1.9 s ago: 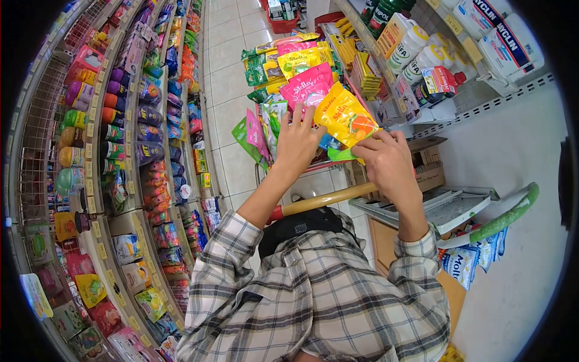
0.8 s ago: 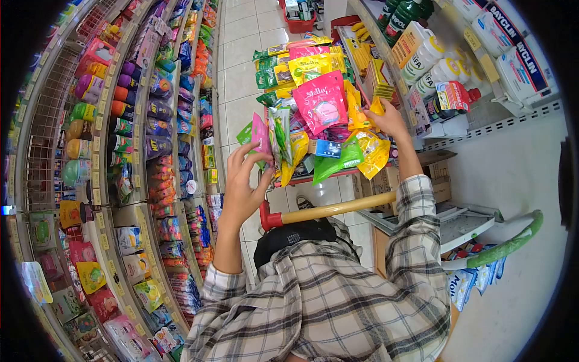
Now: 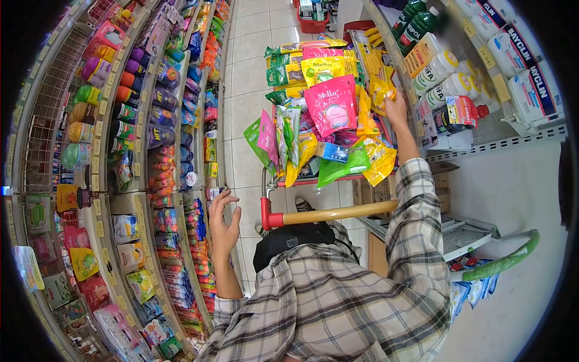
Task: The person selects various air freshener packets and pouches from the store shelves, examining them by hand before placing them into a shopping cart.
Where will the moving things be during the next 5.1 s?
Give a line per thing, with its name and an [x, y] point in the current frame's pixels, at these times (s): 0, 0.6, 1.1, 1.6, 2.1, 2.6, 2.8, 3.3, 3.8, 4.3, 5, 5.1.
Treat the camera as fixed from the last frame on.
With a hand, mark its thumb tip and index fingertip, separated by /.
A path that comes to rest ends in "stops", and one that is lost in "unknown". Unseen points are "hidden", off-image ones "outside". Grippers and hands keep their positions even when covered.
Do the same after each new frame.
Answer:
yellow air freshener pouch: [382, 92] [368, 94] hidden hidden hidden hidden hidden hidden hidden hidden hidden hidden
green and white Stella packet: [37, 214] [37, 214] [36, 216] [36, 216] [36, 217] [34, 227] [32, 223] [158, 255] [278, 250] [373, 182] [349, 161] [349, 161]
left hand: [238, 210]/[236, 201] [245, 211]/[241, 203] [172, 224]/[161, 219] [52, 236]/[50, 245] [42, 219]/[43, 222] [36, 235]/[39, 238] [36, 236]/[39, 237] [159, 248]/[157, 247] [238, 227]/[238, 213] [299, 196]/[295, 184] [328, 154]/[328, 133] [324, 160]/[321, 141]
right hand: [387, 97]/[390, 88] [367, 96]/[370, 89] [384, 94]/[386, 85] [380, 59]/[388, 52] [334, 94]/[350, 82] [304, 159]/[319, 148] [293, 168]/[304, 148] [203, 255]/[206, 223] [309, 255]/[314, 236] [393, 181]/[399, 168] [377, 152]/[379, 147] [382, 145]/[386, 143]

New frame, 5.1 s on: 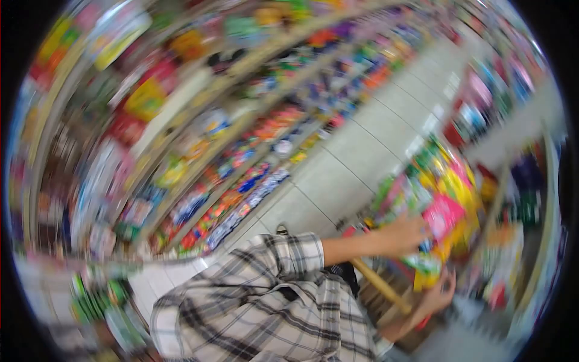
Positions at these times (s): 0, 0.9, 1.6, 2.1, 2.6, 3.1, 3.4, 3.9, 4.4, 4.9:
pink Stella packet: hidden [128, 47] [132, 46] [128, 51] [124, 53] [126, 52] [128, 51] [113, 60] [233, 179] [276, 199]
left hand: [415, 247]/[427, 235] [139, 51]/[120, 57] [132, 47]/[120, 48] [131, 53]/[120, 59] [122, 51]/[118, 54] [115, 59]/[115, 62] [116, 61]/[117, 61] [104, 63]/[100, 60] [217, 165]/[220, 156] [252, 190]/[256, 181]
right hand: [445, 272]/[447, 272] [367, 215]/[370, 212] [379, 230]/[390, 231] [362, 226]/[370, 224] [348, 214]/[360, 211] [322, 198]/[331, 200] [329, 202]/[338, 208] [321, 184]/[334, 187] [289, 162]/[287, 161] [288, 189]/[293, 195]

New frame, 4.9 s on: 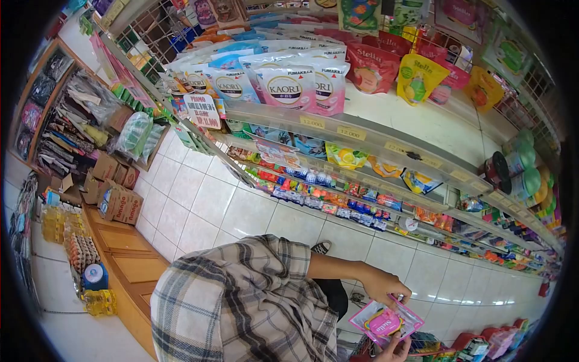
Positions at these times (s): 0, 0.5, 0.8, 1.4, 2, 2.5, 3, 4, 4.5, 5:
pink Stella packet: [386, 321] outside outside outside outside outside stops
left hand: [392, 313]/[399, 304] [419, 318]/[428, 311] [412, 318]/[415, 314] outside outside outside [398, 359]/[406, 355] [393, 355]/[392, 349] [399, 346]/[394, 341] [490, 225]/[493, 213]
right hand: [400, 333]/[396, 336] outside outside outside outside outside [411, 361]/[412, 360] [395, 361]/[402, 359] [398, 358]/[400, 357] [412, 346]/[419, 343]

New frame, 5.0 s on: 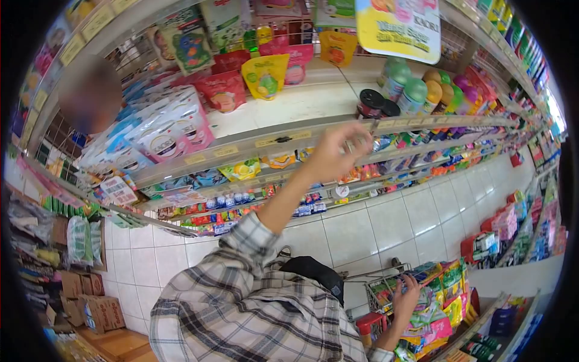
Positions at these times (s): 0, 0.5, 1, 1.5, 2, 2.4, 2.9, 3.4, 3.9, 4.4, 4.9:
pink Stella packet: [279, 6] [281, 4] [283, 7] [271, 3] [281, 2] [281, 5] [296, 16] [335, 78] [405, 346] outside [440, 355]
left hand: [370, 150]/[368, 140] [285, 6]/[257, 1] [295, 1]/[276, 2] [288, 5]/outside [281, 1]/[287, 9] [271, 5]/[270, 8] [270, 17]/[280, 14] [294, 95]/[304, 87] [387, 315]/[390, 313] [416, 340]/[422, 337] [424, 332]/[429, 327]
right hand: [401, 282]/[406, 277] [361, 276]/[368, 271] [351, 275]/[357, 271] [342, 276]/[350, 272] [331, 275]/[338, 270] [328, 280]/[335, 275] [332, 285]/[338, 279] [341, 303]/[345, 297] [389, 345]/[393, 340] outside [420, 345]/[433, 344]

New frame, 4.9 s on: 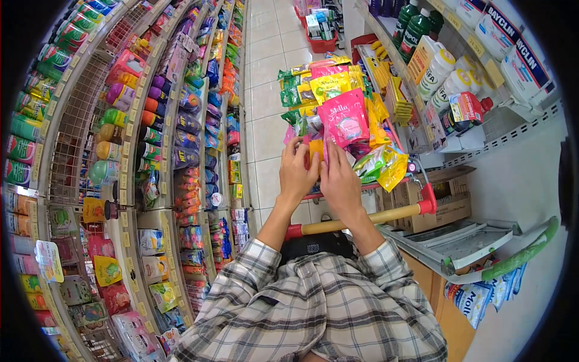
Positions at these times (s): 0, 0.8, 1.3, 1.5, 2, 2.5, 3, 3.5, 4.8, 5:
green Fresh bird air freshener pack: [89, 317] [89, 317] [89, 317] [83, 316] [84, 309] [87, 311] [83, 310] [87, 306] stops
left hand: [315, 155]/[308, 148] [212, 224]/[196, 220] [85, 305]/[89, 324] [81, 306]/[86, 331] [82, 309]/[83, 315] [82, 306]/[85, 315] [87, 305]/[86, 324] [88, 311]/[90, 322] [77, 284]/[77, 295] [78, 285]/[80, 295]
right hand: [327, 165]/[332, 142] [271, 209]/[267, 197] [225, 257]/[218, 250] [218, 252]/[213, 246] [222, 234]/[220, 227] [225, 229]/[224, 224] [226, 232]/[225, 227] [228, 231]/[227, 226] [222, 240]/[223, 235] [224, 242]/[225, 237]

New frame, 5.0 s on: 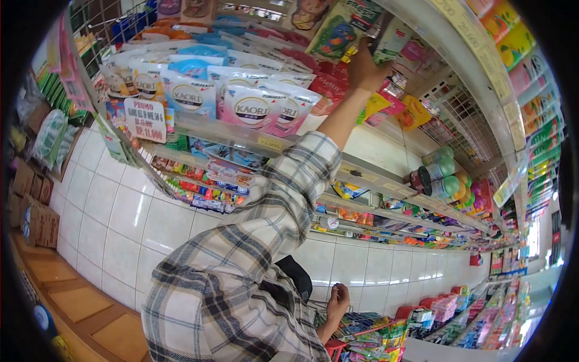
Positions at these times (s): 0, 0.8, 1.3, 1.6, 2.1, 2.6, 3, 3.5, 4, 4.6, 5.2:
brown Fresh air freshener pack: [198, 9] [198, 9] outside outside outside outside outside outside outside [158, 19] [265, 346]
shopping cart with red and yellow handle: [366, 339] [366, 339] [366, 339] [366, 339] [367, 355] outside outside outside [323, 359] [297, 357] outside
left hand: [393, 64]/[372, 43] [290, 149]/[283, 117] outside [207, 7]/outside [213, 10]/outside outside outside [180, 6]/outside [174, 10]/outside [150, 63]/[131, 17] [232, 356]/[274, 346]
right hand: [335, 288]/[337, 286] [320, 265]/[321, 262] [333, 283]/[336, 279] [357, 322]/[358, 321] [333, 348]/[334, 353] [322, 352]/[325, 356] [318, 343]/[320, 348] [305, 337]/[311, 342] [278, 324]/[281, 333] [245, 316]/[259, 322] [244, 357]/[252, 353]

